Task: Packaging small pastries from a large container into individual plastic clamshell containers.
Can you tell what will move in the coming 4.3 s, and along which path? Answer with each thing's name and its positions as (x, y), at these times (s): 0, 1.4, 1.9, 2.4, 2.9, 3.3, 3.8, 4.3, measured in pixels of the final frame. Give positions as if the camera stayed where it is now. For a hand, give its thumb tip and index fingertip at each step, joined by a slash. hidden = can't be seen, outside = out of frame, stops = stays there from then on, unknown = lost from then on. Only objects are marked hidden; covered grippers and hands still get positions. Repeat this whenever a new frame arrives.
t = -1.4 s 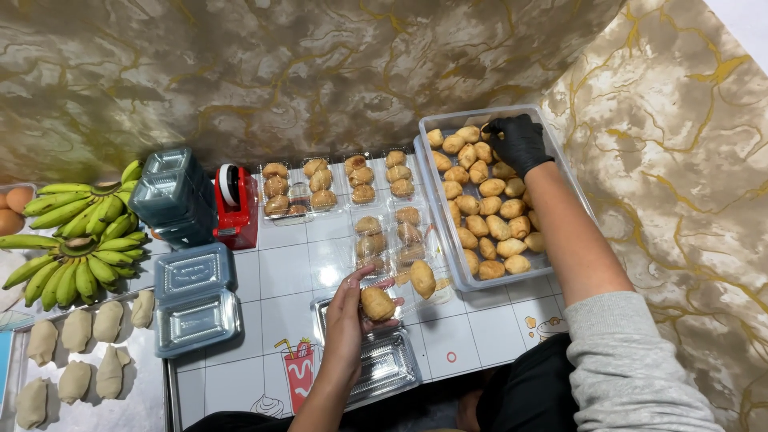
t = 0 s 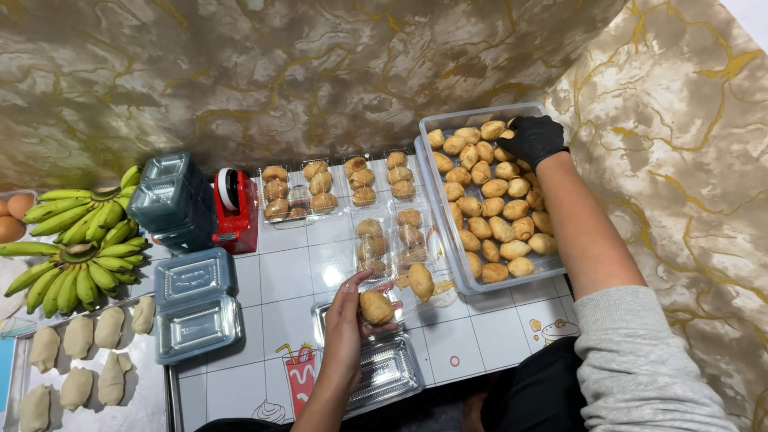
clear plastic clamshell container: (397, 289) (394, 301) (398, 311) (401, 301) stops
golden oval pastry: (508, 134) (398, 298) (402, 320) (403, 306) stops
plump golden pastry: (377, 307) (370, 315) (372, 324) stops
golden oval pastry: (420, 281) (425, 299) (429, 314) (433, 303) stops
left hand: (353, 282)/(372, 270) (350, 287)/(374, 278) (352, 293)/(377, 282) (352, 289)/(368, 280) (349, 293)/(369, 283) (348, 295)/(369, 288) (351, 293)/(368, 283) (358, 293)/(375, 282)
right hand: (497, 138)/(508, 129) (398, 317)/(388, 278) (403, 337)/(391, 302) (468, 225)/(444, 228) (487, 188)/(483, 198) (508, 172)/(505, 200) (508, 187)/(503, 200) (504, 185)/(500, 202)

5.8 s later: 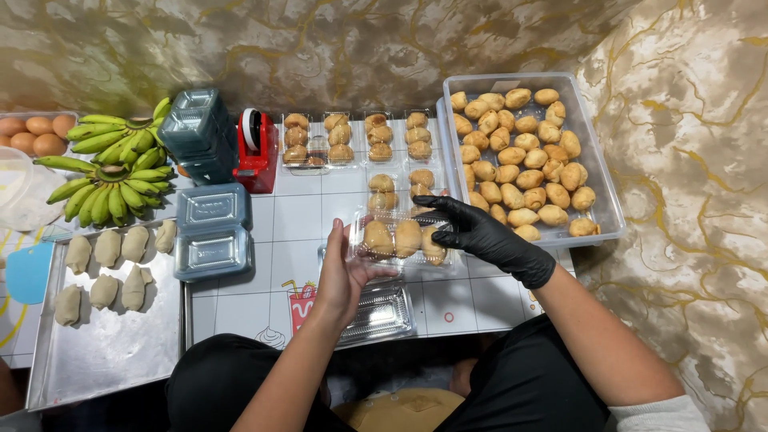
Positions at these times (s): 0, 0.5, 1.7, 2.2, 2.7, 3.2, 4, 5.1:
clear plastic clamshell container: (404, 239) (414, 235) (427, 221) (427, 222) (424, 225) stops
golden oval pastry: (407, 238) (416, 239) (427, 222) (427, 224) stops
plump golden pastry: (378, 239) (422, 265) (428, 251) (427, 252) stops
golden oval pastry: (433, 244) (409, 215) (425, 199) (424, 199) stops
left hand: (334, 217)/(352, 227) (390, 240)/(387, 239) (239, 163)/(246, 167) (243, 166)/(245, 170) (245, 179)/(245, 187) (246, 185)/(242, 189) (240, 183)/(238, 189) (369, 229)/(386, 194)
right hand: (432, 239)/(419, 200) (406, 243)/(403, 218) (416, 229)/(416, 203) (417, 231)/(419, 203) (410, 234)/(414, 203) stops

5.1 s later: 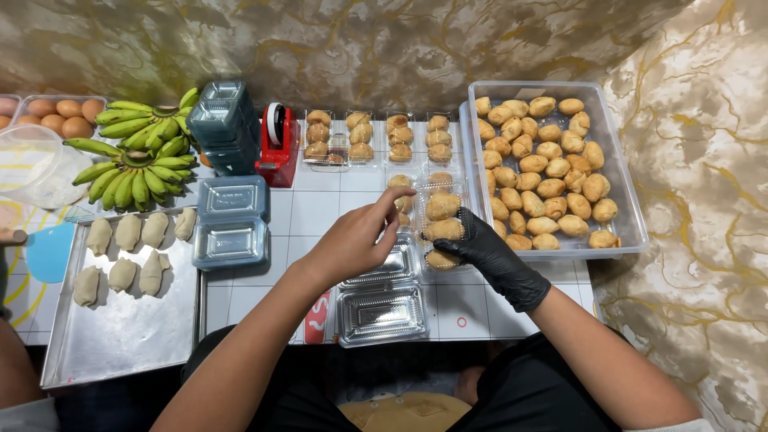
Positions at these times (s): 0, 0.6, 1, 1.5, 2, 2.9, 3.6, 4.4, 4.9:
left hand: (392, 227)/(410, 194) (406, 234)/(412, 204) (409, 234)/(396, 208) (397, 230)/(401, 230) (408, 230)/(411, 231) (413, 239)/(409, 240) (408, 230)/(403, 229) (399, 218)/(397, 219) (412, 218)/(413, 220)
right hand: (432, 238)/(436, 206) (424, 240)/(431, 204) (421, 245)/(429, 206) (429, 237)/(435, 204) (433, 232)/(432, 208) (429, 236)/(429, 212) (442, 226)/(441, 205) (437, 221)/(442, 196) (442, 218)/(444, 197)

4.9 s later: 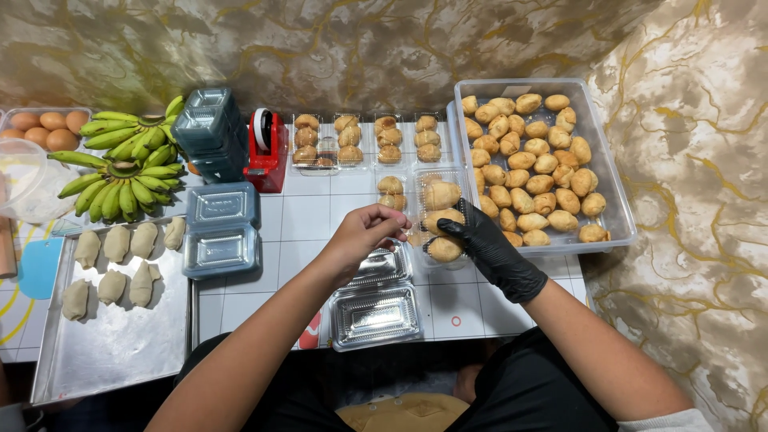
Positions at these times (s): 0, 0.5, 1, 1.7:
clear plastic clamshell container: (442, 221) (440, 223) (436, 224) (385, 201)
golden oval pastry: (443, 221) (441, 225) (437, 228) (385, 201)
plump golden pastry: (444, 248) (442, 254) (441, 256) (382, 220)
golden oval pastry: (440, 194) (437, 199) (434, 203) (385, 182)
left hand: (403, 220)/(405, 221) (411, 227)/(412, 228) (406, 231)/(409, 229) (382, 205)/(360, 194)
right hand: (433, 219)/(435, 197) (430, 224)/(430, 201) (428, 225)/(429, 202) (429, 227)/(418, 209)

